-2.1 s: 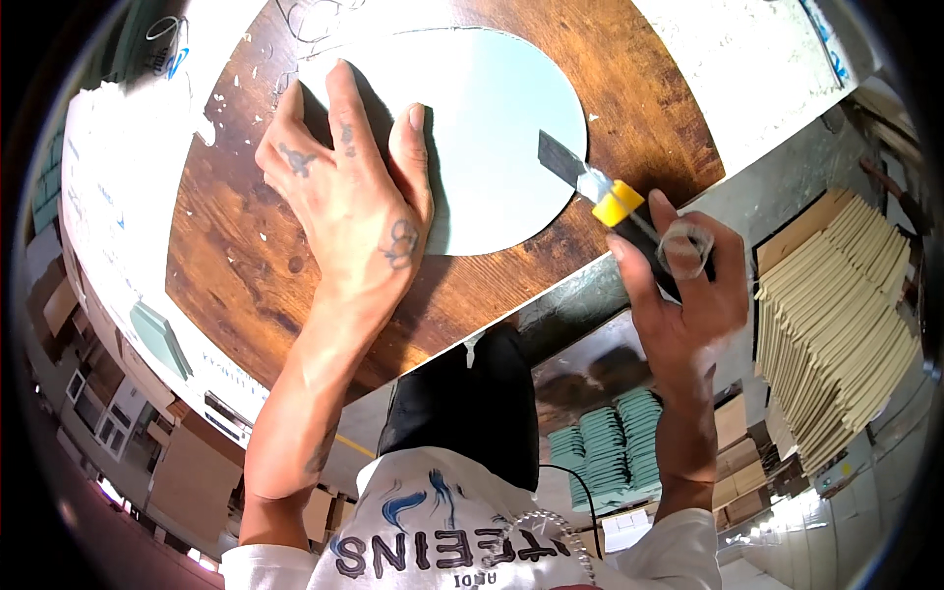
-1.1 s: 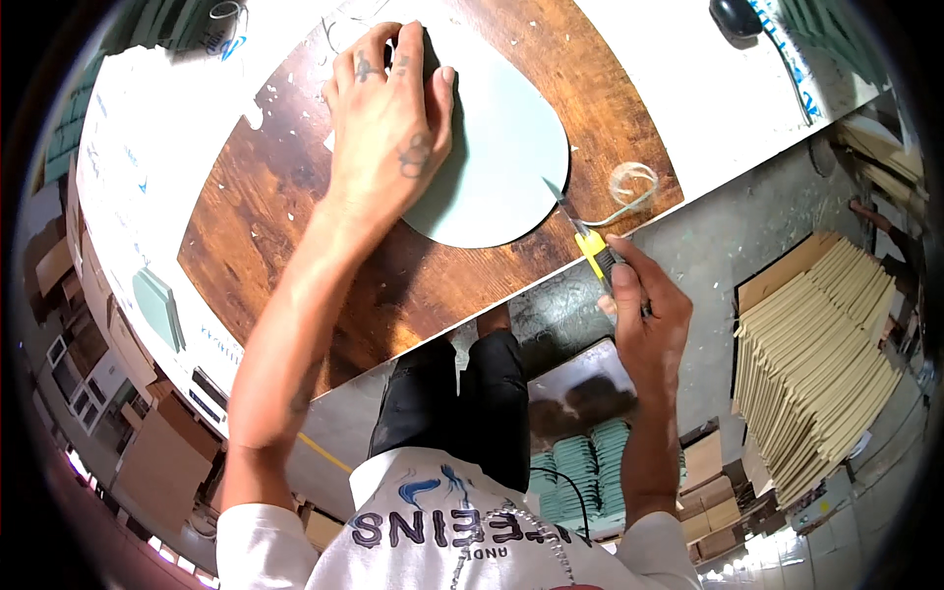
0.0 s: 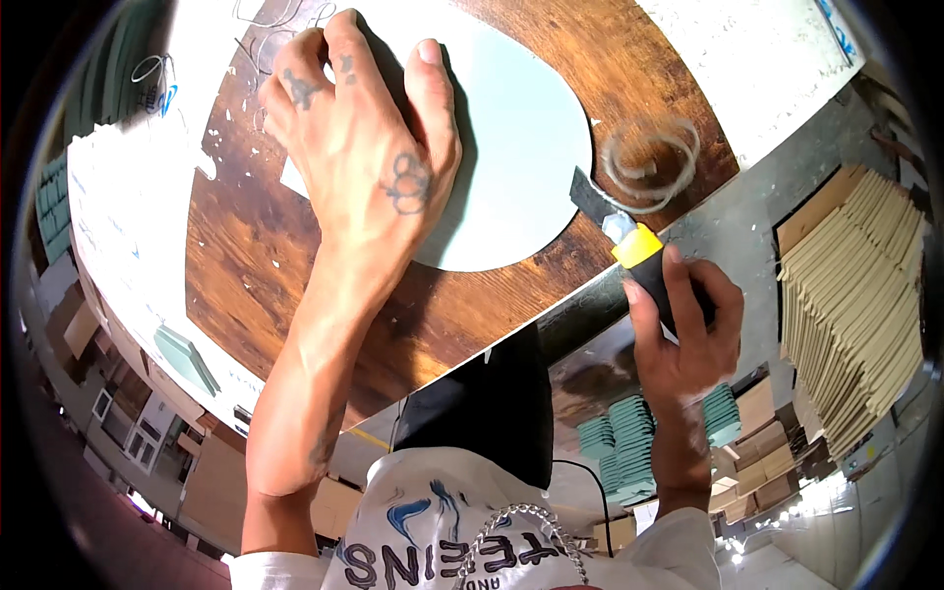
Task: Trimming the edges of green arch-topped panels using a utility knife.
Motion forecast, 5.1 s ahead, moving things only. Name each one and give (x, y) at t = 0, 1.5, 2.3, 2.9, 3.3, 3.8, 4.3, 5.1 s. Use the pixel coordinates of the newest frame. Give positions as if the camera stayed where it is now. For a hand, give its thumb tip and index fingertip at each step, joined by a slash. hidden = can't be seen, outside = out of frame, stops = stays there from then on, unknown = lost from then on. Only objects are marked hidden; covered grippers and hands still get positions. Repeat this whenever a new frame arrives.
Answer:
yellow and black utility knife: (639, 249) (634, 172) outside (679, 218) (616, 280) (803, 201) hidden (662, 75)
green arch-topped panel: (450, 133) (426, 113) (380, 118) (440, 143) (551, 217) (587, 143) hidden hidden
left hand: (419, 54)/(335, 14) (399, 50)/(365, 15) (407, 51)/(371, 20) (436, 67)/(415, 27) (545, 150)/(504, 93) (408, 125)/(418, 115) (72, 152)/(96, 122) (124, 299)/(128, 283)
right hand: (623, 287)/(665, 246) (641, 223)/(660, 165) (588, 38)/outside (632, 247)/(660, 237) (592, 257)/(590, 256) (749, 207)/(745, 214) unknown

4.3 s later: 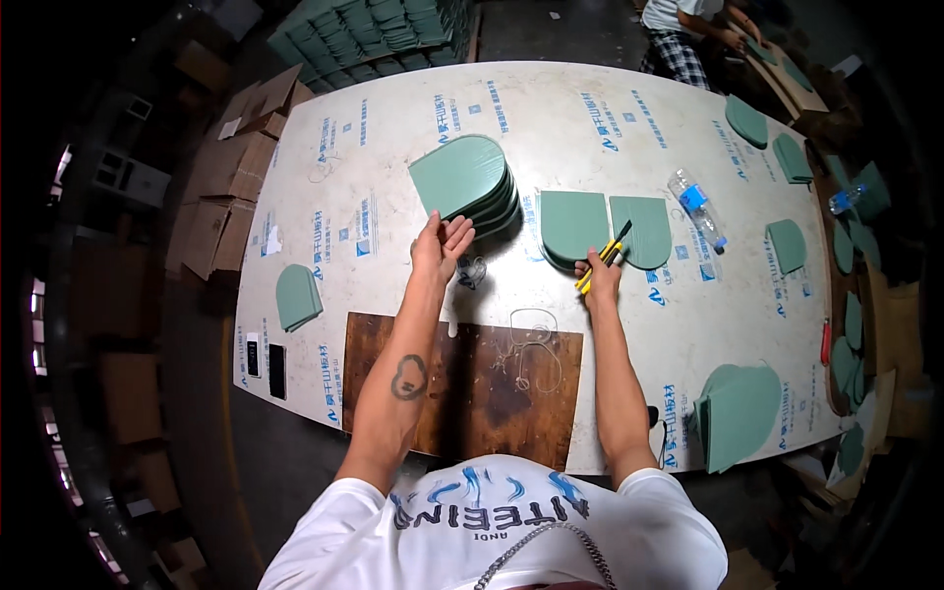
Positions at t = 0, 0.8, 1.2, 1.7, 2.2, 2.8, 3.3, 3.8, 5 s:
yellow and black utility knife: (602, 260) (567, 436) (475, 502) (481, 489) (471, 467) (472, 470) (484, 440) (479, 449) (496, 425)
green arch-topped panel: (459, 174) (410, 343) (422, 400) (439, 415) (450, 413) (452, 415) (451, 417) (440, 413) (442, 411)
left hand: (432, 211)/(447, 219) (373, 294)/(382, 294) (417, 369)/(423, 357) (433, 400)/(438, 380) (470, 380)/(459, 348) (457, 372)/(456, 367) (456, 371)/(457, 367) (476, 388)/(478, 375) (460, 394)/(453, 367)
right hand: (594, 246)/(592, 252) (560, 424)/(552, 428) (471, 489)/(466, 491) (481, 488)/(478, 479) (463, 480)/(479, 473) (464, 483)/(482, 474) (480, 454)/(492, 445) (475, 462)/(487, 452) (492, 439)/(505, 427)

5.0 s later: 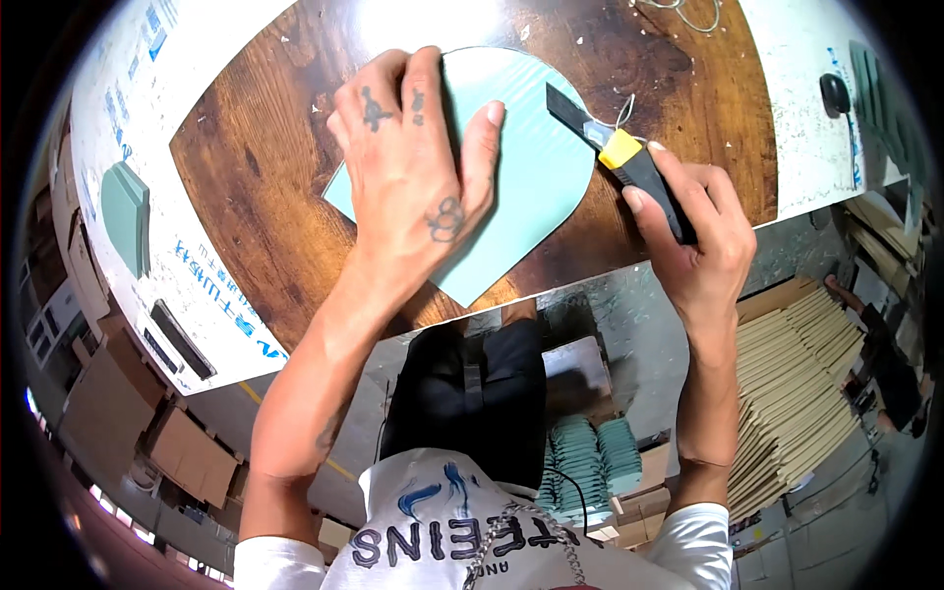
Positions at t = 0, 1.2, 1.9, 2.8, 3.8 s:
yellow and black utility knife: (622, 152) (570, 138) (628, 201) (610, 121) (641, 234)
green arch-topped panel: (469, 170) (440, 154) (485, 145) (460, 157) (506, 191)
left hand: (490, 111)/(429, 52) (501, 210)/(535, 150) (502, 93)/(446, 46) (481, 110)/(432, 57) (473, 155)/(434, 100)
right hand: (626, 196)/(652, 146) (575, 181)/(600, 136) (622, 240)/(667, 211) (620, 158)/(646, 109) (636, 270)/(673, 231)

